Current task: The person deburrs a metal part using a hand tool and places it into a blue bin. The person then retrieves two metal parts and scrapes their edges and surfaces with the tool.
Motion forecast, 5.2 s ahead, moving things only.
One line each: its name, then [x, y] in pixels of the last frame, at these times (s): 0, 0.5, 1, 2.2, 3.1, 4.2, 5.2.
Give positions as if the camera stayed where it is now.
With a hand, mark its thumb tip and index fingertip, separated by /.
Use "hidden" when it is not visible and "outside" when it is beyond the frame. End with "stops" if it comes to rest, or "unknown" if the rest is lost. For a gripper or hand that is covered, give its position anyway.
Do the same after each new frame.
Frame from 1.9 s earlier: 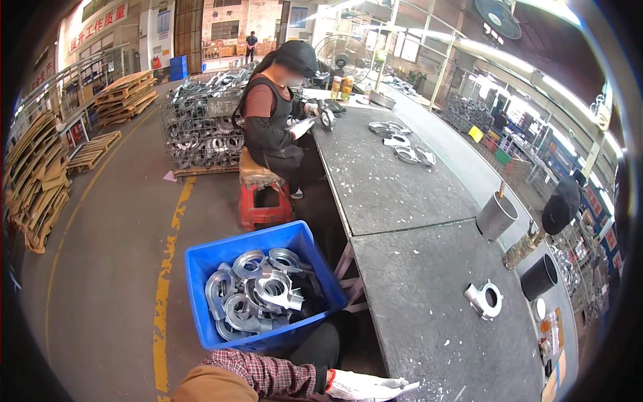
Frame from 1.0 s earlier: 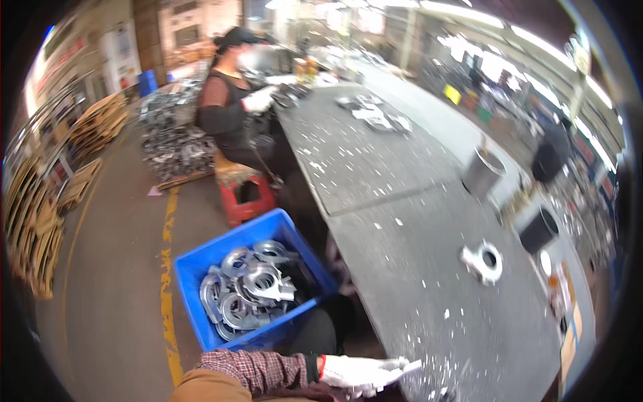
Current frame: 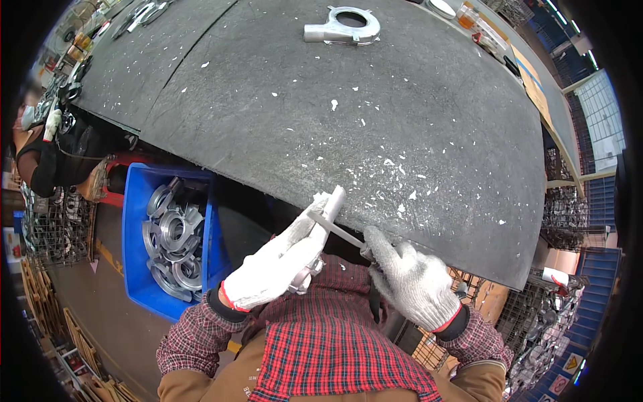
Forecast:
cast metal housing: [323, 225] [319, 226] [319, 235] [323, 153] [306, 152] [337, 158] [337, 159]
blue-handled filing tool: [366, 248] [365, 260] [353, 261] [377, 243] [375, 248] [383, 237] [389, 255]
left hand: [326, 232]/[322, 208] [318, 269]/[319, 230] [314, 292]/[318, 258] [343, 233]/[332, 173] [331, 217]/[327, 186] [335, 228]/[341, 191] [332, 240]/[341, 194]
right hand: [376, 274]/[372, 230] [369, 287]/[358, 245] [370, 290]/[352, 247] [375, 271]/[379, 211] [370, 276]/[376, 217] [385, 260]/[389, 210] [392, 281]/[385, 226]

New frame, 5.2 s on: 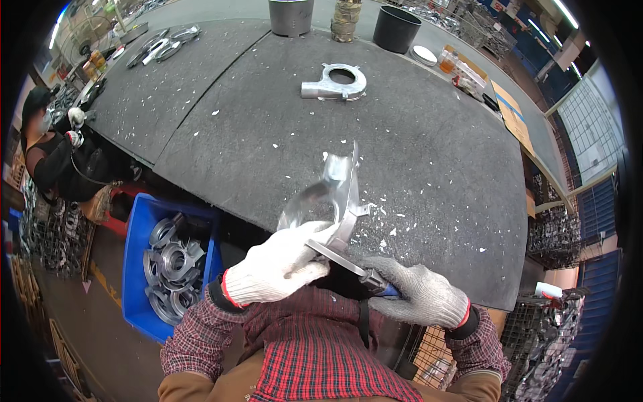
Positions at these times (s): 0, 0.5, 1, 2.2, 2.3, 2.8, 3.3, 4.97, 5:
cast metal housing: [327, 201] [333, 208] [327, 210] [337, 210] [334, 209] [350, 210] [353, 215] [316, 203] [316, 202]
blue-handled filing tool: [371, 279] [365, 271] [366, 277] [396, 247] [396, 250] [393, 256] [401, 251] [377, 272] [369, 270]
left hand: [323, 267]/[330, 229] [337, 262]/[341, 231] [330, 256]/[336, 222] [330, 262]/[344, 235] [327, 260]/[341, 234] [341, 268]/[349, 230] [338, 269]/[349, 240] [335, 240]/[326, 200] [337, 241]/[329, 203]
right hand: [375, 302]/[366, 255] [364, 296]/[363, 250] [366, 306]/[361, 259] [393, 271]/[396, 226] [392, 274]/[395, 230] [388, 281]/[393, 234] [396, 279]/[402, 234] [362, 291]/[368, 242] [362, 292]/[367, 246]

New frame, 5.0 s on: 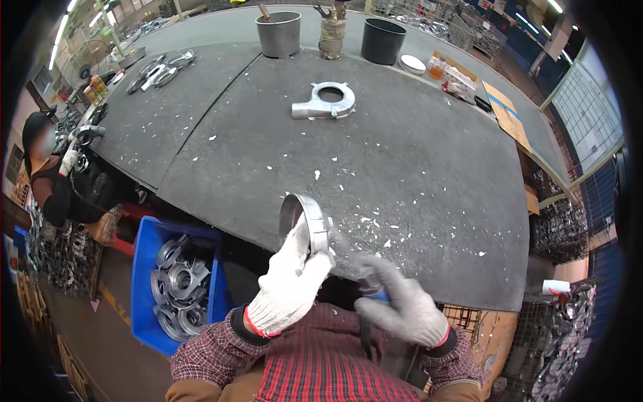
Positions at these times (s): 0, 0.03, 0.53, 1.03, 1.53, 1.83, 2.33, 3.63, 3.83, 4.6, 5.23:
cast metal housing: [305, 221] [306, 220] [314, 223] [321, 222] [326, 228] [304, 215] [324, 237] [313, 251] [315, 256] [322, 267] [298, 234]
blue-handled filing tool: [369, 283] [362, 282] [364, 270] [361, 272] [366, 266] [362, 286] [372, 287] [367, 285] [380, 284] [361, 292] [360, 291]
left hand: [325, 255]/[316, 217] [327, 256]/[319, 219] [334, 264]/[330, 241] [312, 261]/[322, 253] [317, 261]/[329, 252] [321, 271]/[325, 236] [329, 290]/[333, 250] [315, 290]/[326, 266] [313, 286]/[327, 261] [318, 302]/[331, 275] [317, 283]/[316, 243]
right hand: [355, 302]/[360, 255] [355, 303]/[359, 259] [363, 294]/[368, 249] [364, 289]/[363, 249] [377, 295]/[371, 249] [367, 310]/[357, 264] [372, 315]/[361, 268] [368, 308]/[362, 261] [372, 307]/[372, 257] [374, 313]/[359, 272] [362, 313]/[353, 273]

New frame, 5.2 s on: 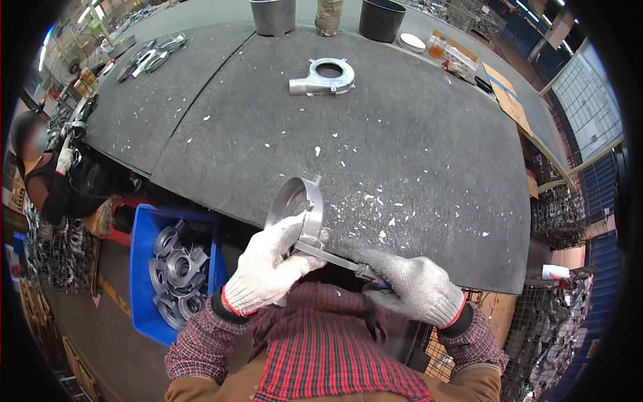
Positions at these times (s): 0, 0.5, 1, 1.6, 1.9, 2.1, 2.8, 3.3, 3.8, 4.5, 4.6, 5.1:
cast metal housing: [299, 213] [314, 229] [316, 225] [315, 230] [324, 237] [320, 231] [317, 230] [204, 229] hidden hidden hidden hidden
blue-handled filing tool: [365, 271] [363, 265] [362, 257] [366, 264] [373, 255] [368, 272] [366, 289] [391, 270] [410, 245] [429, 195] [387, 230] [356, 253]
cast metal housing: [325, 77] [325, 77] [325, 77] [325, 77] [325, 77] [325, 77] [325, 77] [325, 77] [341, 66] [290, 186] [295, 192] [292, 202]
left hand: [321, 265]/[318, 223] [324, 233]/[324, 204] [323, 266]/[327, 202] [323, 266]/[339, 224] [327, 273]/[342, 226] [324, 277]/[342, 227] [318, 293]/[338, 228] [230, 260]/[212, 214] [361, 105]/[352, 78] [268, 176]/[256, 155] [263, 185]/[250, 161] [262, 193]/[263, 173]
right hand: [367, 294]/[358, 253] [356, 289]/[362, 241] [364, 275]/[362, 232] [371, 287]/[364, 241] [380, 274]/[373, 238] [373, 288]/[364, 249] [372, 309]/[355, 270] [384, 294]/[380, 257] [398, 258]/[413, 230] [411, 224]/[429, 176] [383, 250]/[392, 197] [368, 280]/[358, 241]

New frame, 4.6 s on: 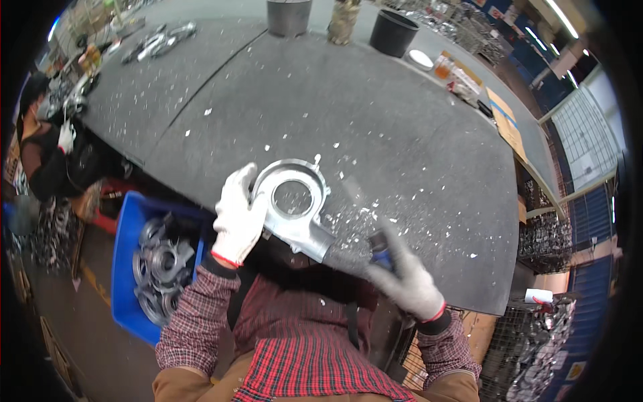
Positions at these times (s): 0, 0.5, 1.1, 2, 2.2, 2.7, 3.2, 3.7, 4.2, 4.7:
blue-handled filing tool: [380, 249] [347, 268] [339, 266] [297, 229] [295, 228] [308, 207] [325, 204] [355, 208] [376, 229] [385, 256]
cast metal housing: [292, 204] [288, 213] [286, 207] [279, 198] [282, 200] [283, 200] [288, 196] [306, 198] [316, 197] [352, 182]
left hand: [260, 193]/[249, 167] [258, 201]/[261, 181] [257, 201]/[262, 181] [256, 200]/[254, 179] [253, 200]/[256, 184] [259, 211]/[267, 198] [283, 237]/[282, 216] [310, 244]/[307, 238] [313, 245]/[313, 234] [321, 181]/[320, 181]
right hand: [374, 268]/[388, 218] [356, 297]/[349, 257] [354, 298]/[345, 258] [316, 257]/[301, 220] [318, 250]/[302, 214] [321, 233]/[311, 195] [340, 231]/[331, 197] [365, 231]/[353, 193] [389, 251]/[379, 214] [385, 279]/[390, 237]

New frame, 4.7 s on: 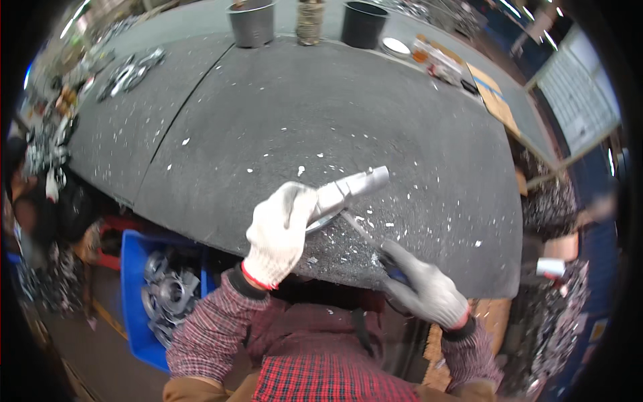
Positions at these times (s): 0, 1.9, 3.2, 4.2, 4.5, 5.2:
blue-handled filing tool: [387, 259] [342, 248] [365, 287] [352, 306] [349, 315] [341, 314]
cast metal housing: [337, 196] [337, 184] [308, 289] [307, 288] [304, 285] [304, 291]
left hand: [306, 195]/[306, 194] [327, 178]/[320, 172] [305, 306]/[302, 272] [310, 303]/[302, 262] [308, 302]/[301, 264] [312, 337]/[310, 293]
right hand: [390, 282]/[389, 239] [356, 274]/[342, 235] [374, 308]/[364, 271] [360, 322]/[352, 285] [353, 329]/[346, 289] [357, 332]/[339, 299]

